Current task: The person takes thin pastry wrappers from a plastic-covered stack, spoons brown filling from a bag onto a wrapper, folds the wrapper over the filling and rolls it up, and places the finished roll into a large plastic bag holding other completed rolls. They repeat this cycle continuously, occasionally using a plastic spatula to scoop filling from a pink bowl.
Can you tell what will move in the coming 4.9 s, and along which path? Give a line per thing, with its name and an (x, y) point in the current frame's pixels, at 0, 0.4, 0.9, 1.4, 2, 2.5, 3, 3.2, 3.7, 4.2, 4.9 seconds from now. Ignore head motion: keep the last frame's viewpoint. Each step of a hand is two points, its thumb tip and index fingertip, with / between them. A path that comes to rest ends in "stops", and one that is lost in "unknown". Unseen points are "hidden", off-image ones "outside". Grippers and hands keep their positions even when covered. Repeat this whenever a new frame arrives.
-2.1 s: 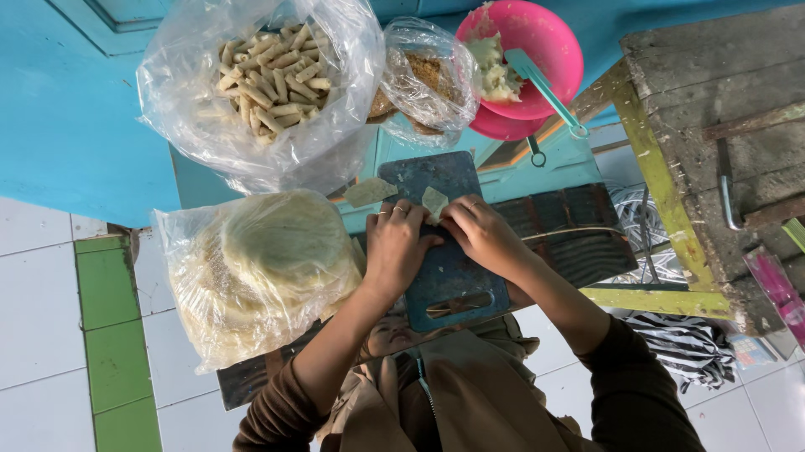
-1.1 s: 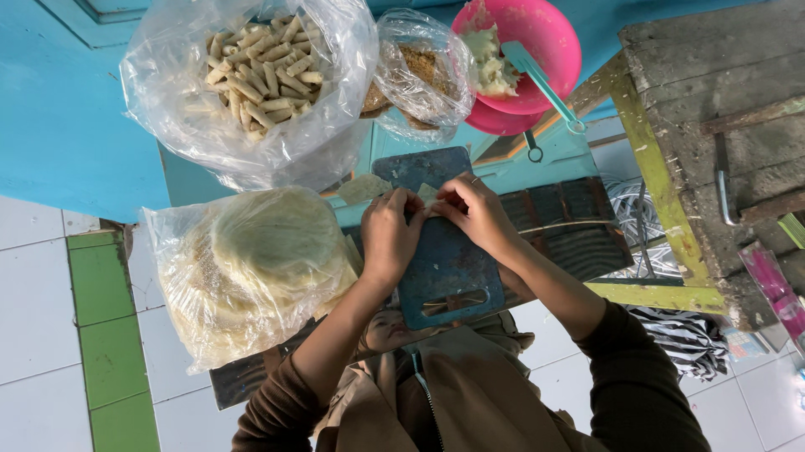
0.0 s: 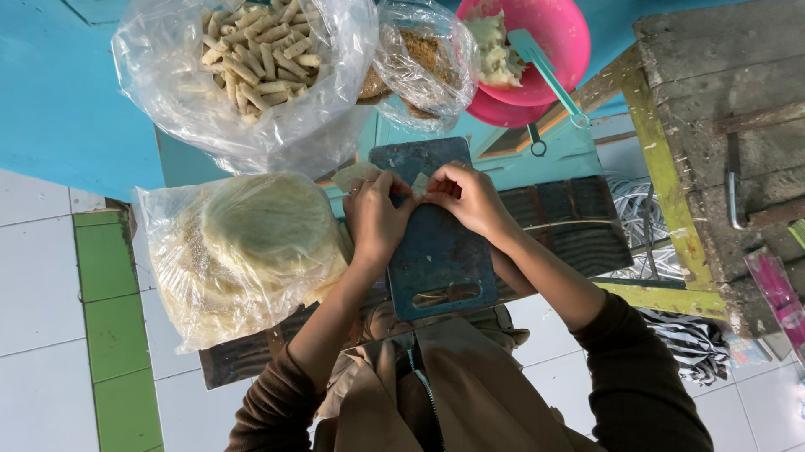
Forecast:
small rolled pastry wrapper: (419, 190) (453, 163) (444, 138) (465, 131) (485, 131) (510, 115) (518, 104) (514, 100) (505, 134) (506, 100) (684, 2)
left hand: (418, 200)/(404, 195) (448, 174)/(444, 173) (442, 142)/(433, 141) (459, 131)/(450, 126) (480, 134)/(473, 130) (502, 117)/(495, 115) (510, 103)/(501, 97) (504, 92)/(494, 74) (493, 137)/(477, 115) (508, 99)/(502, 91) (550, 98)/(524, 56)
right hand: (428, 197)/(436, 188) (460, 180)/(460, 169) (442, 144)/(450, 133) (472, 132)/(471, 121) (484, 130)/(487, 122) (517, 122)/(520, 112) (527, 101)/(527, 90) (528, 108)/(525, 94) (519, 130)/(507, 123) (522, 116)/(515, 98) (688, 17)/(712, 6)

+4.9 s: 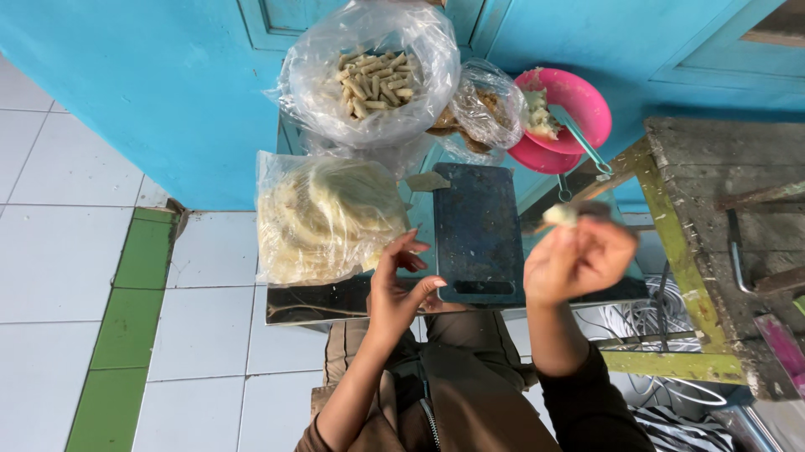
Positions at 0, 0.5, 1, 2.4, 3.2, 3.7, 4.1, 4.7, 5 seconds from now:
small stack of cut pastry wrappers: hidden hidden hidden (467, 131) (543, 83) (542, 79) (547, 88) (569, 82) (571, 85)
left hand: (443, 282)/(414, 236) (355, 207)/(307, 201) (377, 195)/(362, 184) (501, 176)/(482, 142) (509, 130)/(495, 112) (537, 66)/(544, 69) (546, 79)/(549, 76) (563, 97)/(556, 81) (562, 94)/(546, 69)
right hand: (567, 232)/(590, 225) (446, 126)/(442, 119) (451, 158)/(448, 148) (477, 122)/(475, 114) (567, 67)/(566, 62) (580, 51)/(572, 46) (561, 88)/(556, 83) (579, 85)/(579, 77) (582, 88)/(578, 81)

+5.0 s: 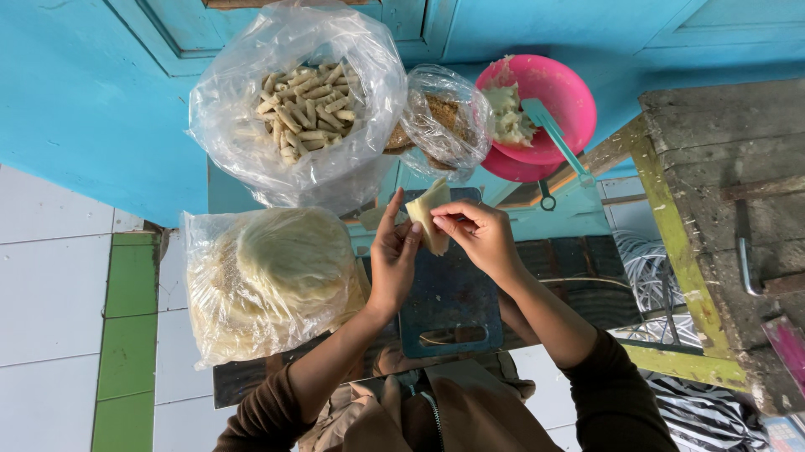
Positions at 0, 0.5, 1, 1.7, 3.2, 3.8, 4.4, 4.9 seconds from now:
small stack of cut pastry wrappers: (429, 215) (432, 217) (422, 231) (375, 203) (410, 217) (378, 200) (392, 205) (410, 211)
left hand: (419, 228)/(400, 192) (424, 230)/(403, 193) (415, 231)/(392, 213) (353, 211)/(339, 201) (408, 225)/(380, 218) (359, 202)/(340, 201) (370, 203)/(350, 202) (403, 221)/(381, 203)
right hand: (440, 221)/(436, 211) (437, 226)/(437, 215) (448, 226)/(450, 223) (446, 216)/(446, 205) (425, 231)/(422, 207) (445, 215)/(449, 202) (442, 214)/(452, 185) (424, 216)/(422, 204)

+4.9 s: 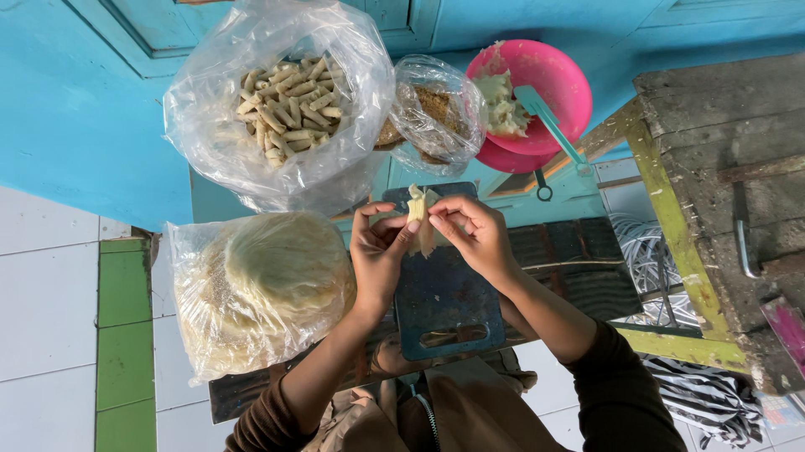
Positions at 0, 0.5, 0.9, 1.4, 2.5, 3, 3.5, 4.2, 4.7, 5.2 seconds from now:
small stack of cut pastry wrappers: (420, 216) (413, 211) (394, 222) (351, 193) (336, 183) (330, 193) (295, 182) (348, 185) (335, 194) (347, 200)
single thin pastry wrapper: hidden hidden (433, 205) (419, 202) (375, 248) stops
single thin pastry wrapper: hidden hidden hidden hidden hidden (395, 151) (367, 180) (425, 233) (387, 247) hidden
left hand: (413, 225)/(391, 209) (408, 225)/(383, 216) (386, 220)/(378, 200) (331, 201)/(333, 190) (358, 200)/(318, 182) (312, 211)/(308, 191) (283, 208)/(271, 191) (331, 203)/(325, 192) (320, 213)/(310, 202) (342, 218)/(337, 203)
right hand: (433, 221)/(432, 209) (430, 222)/(425, 212) (458, 195)/(450, 193) (432, 191)/(422, 183) (360, 193)/(355, 181) (427, 133)/(414, 135) (377, 179)/(380, 153) (430, 219)/(436, 213) (392, 240)/(395, 231) (363, 218)/(362, 200)

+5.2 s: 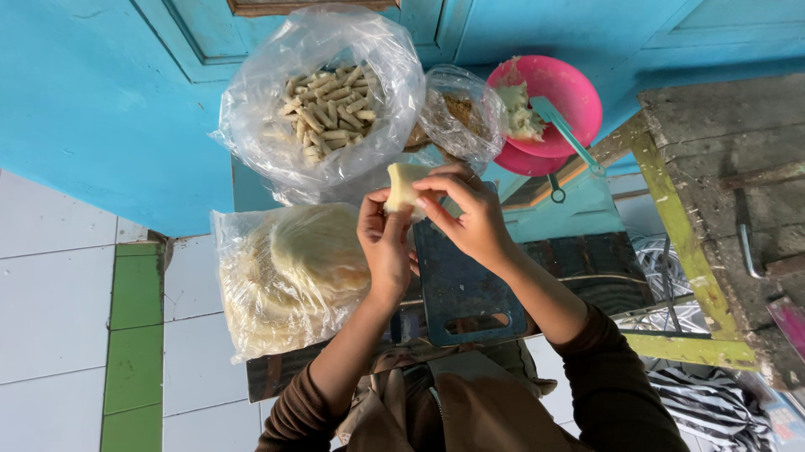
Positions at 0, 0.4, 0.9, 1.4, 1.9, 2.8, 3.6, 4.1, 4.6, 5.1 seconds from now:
small stack of cut pastry wrappers: (406, 188) (452, 221) (446, 232) (401, 230) (401, 232) (429, 244) (444, 259) (422, 264) (395, 240) (367, 232)
single thin pastry wrapper: hidden hidden hidden (500, 234) (453, 252) (466, 261) stops
left hand: (398, 206)/(394, 193) (446, 223)/(446, 219) (447, 233)/(441, 224) (378, 219)/(385, 220) (377, 220)/(386, 221) (417, 236)/(417, 235) (449, 264)/(439, 258) (398, 258)/(405, 256) (363, 235)/(375, 233) (339, 230)/(345, 228)
right hand: (423, 203)/(424, 186) (465, 229)/(468, 215) (454, 247)/(462, 231) (503, 223)/(499, 217) (458, 237)/(458, 230) (458, 242)/(458, 230) (456, 267)/(458, 251) (495, 237)/(489, 233) (477, 240)/(480, 234) (393, 238)/(386, 214)

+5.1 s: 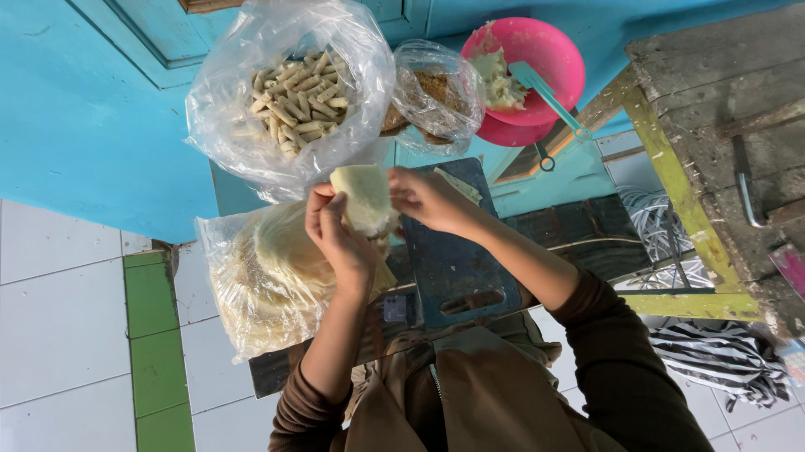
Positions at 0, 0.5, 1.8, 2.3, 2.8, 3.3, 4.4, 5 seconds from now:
small stack of cut pastry wrappers: (364, 198) (412, 192) (386, 206) (419, 215) (415, 214) (405, 217) (388, 188) (394, 191)
single thin pastry wrapper: hidden hidden (441, 170) (431, 174) (414, 179) (434, 170) (478, 200) (447, 218)
left hand: (336, 199)/(343, 197) (403, 188)/(404, 186) (364, 197)/(368, 200) (400, 202)/(411, 194) (410, 203)/(405, 203) (387, 210)/(390, 206) (382, 191)/(383, 183) (385, 186)/(366, 166)
right hand: (390, 204)/(381, 182) (423, 191)/(419, 176) (468, 155)/(462, 152) (459, 157)/(453, 155) (430, 170)/(438, 150) (456, 159)/(451, 158) (479, 197)/(477, 189) (456, 210)/(463, 192)

